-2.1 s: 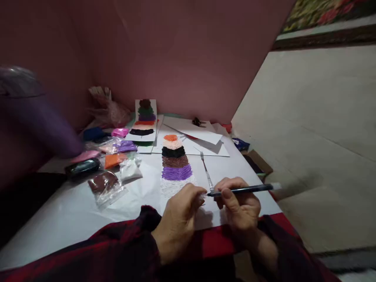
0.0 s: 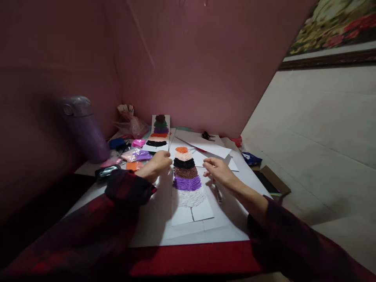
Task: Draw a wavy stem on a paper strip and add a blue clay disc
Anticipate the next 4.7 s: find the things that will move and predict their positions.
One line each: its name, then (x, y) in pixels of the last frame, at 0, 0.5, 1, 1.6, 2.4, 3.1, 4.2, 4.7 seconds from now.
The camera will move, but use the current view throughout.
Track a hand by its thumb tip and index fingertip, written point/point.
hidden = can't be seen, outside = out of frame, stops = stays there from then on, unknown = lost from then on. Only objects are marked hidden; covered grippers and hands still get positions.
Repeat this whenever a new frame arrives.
paper strip with orange-tipped clay feather: (188, 182) (184, 187) (184, 189) (185, 192) (182, 182) (188, 196) (193, 185) (194, 185)
right hand: (202, 164)/(203, 165) (196, 165)/(195, 168) (196, 166)/(191, 169) (194, 170)/(192, 170) (193, 174)/(190, 176) (196, 168)/(196, 173) (203, 162)/(201, 165) (204, 162)/(201, 165)

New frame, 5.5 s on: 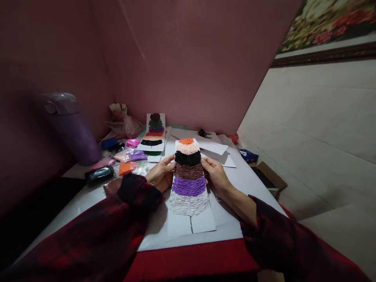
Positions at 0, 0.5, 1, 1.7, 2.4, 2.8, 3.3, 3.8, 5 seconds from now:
left hand: (180, 164)/(184, 153) (176, 176)/(184, 160) (176, 177)/(186, 160) (181, 176)/(185, 160) (180, 176)/(186, 157) (181, 176)/(187, 157) (181, 170)/(186, 157) (181, 170)/(185, 157) unknown
right hand: (200, 159)/(199, 164) (202, 157)/(200, 160) (203, 157)/(200, 160) (203, 155)/(201, 162) (203, 157)/(199, 156) (202, 157)/(200, 157) (203, 158)/(200, 157) (204, 156)/(201, 157) (197, 164)/(195, 161)

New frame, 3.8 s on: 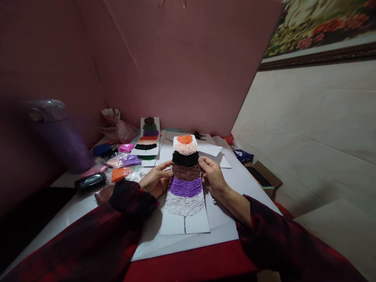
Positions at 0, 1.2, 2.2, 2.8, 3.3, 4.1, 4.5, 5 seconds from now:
paper strip with orange-tipped clay feather: (186, 183) (184, 194) (185, 195) (184, 194) (184, 194) (192, 173) (190, 180) (189, 171)
right hand: (198, 159)/(195, 160) (191, 167)/(190, 164) (190, 167)/(189, 165) (190, 168)/(189, 165) (193, 164)/(193, 160) unknown

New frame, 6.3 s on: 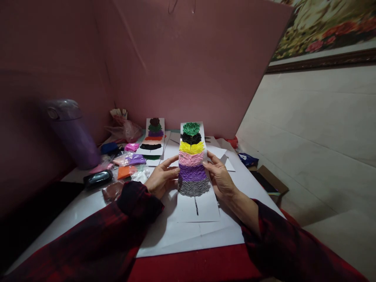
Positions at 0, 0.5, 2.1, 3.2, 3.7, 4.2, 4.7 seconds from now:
paper strip with orange-tipped clay feather: (193, 170) (194, 169) (169, 140) (159, 141) (160, 139) stops
blank white paper strip: (213, 150) (213, 150) (213, 150) (213, 150) (213, 150) (213, 150) (205, 148)
left hand: (185, 169)/(183, 156) (181, 163)/(179, 154) (162, 164)/(159, 161) (159, 167)/(156, 166) (161, 169)/(160, 168) (163, 169)/(162, 170) (170, 171)/(168, 188)
right hand: (202, 162)/(202, 149) (204, 160)/(203, 147) (178, 124)/(179, 124) (162, 136)/(164, 137) unknown

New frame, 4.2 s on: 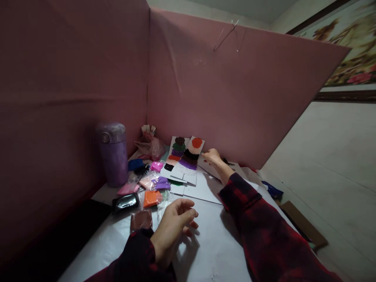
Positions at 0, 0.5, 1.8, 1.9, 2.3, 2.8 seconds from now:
paper strip with orange-tipped clay feather: (190, 160) (190, 160) (190, 160) (190, 160) (190, 160) (196, 169)
blank white paper strip: (211, 169) (234, 178) (267, 183) (265, 184) (308, 200) (338, 204)
left hand: (198, 208)/(194, 206) (209, 215)/(205, 237) (212, 216)/(205, 228) (212, 216)/(205, 229) (198, 182)/(197, 185) (194, 161)/(191, 156)

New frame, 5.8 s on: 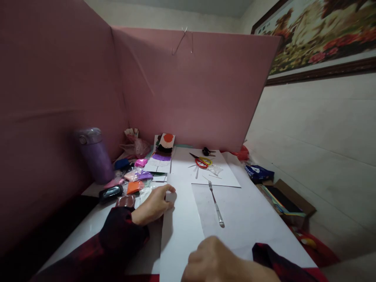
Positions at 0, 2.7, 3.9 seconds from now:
blank white paper strip: (182, 223) (188, 218) (188, 218)
red and yellow scissors: (201, 161) (226, 166) (208, 160)
left hand: (171, 205)/(175, 193) (176, 204)/(175, 206) (176, 204)/(175, 207)
right hand: outside/(184, 276) (236, 173)/(233, 173) (211, 165)/(208, 164)

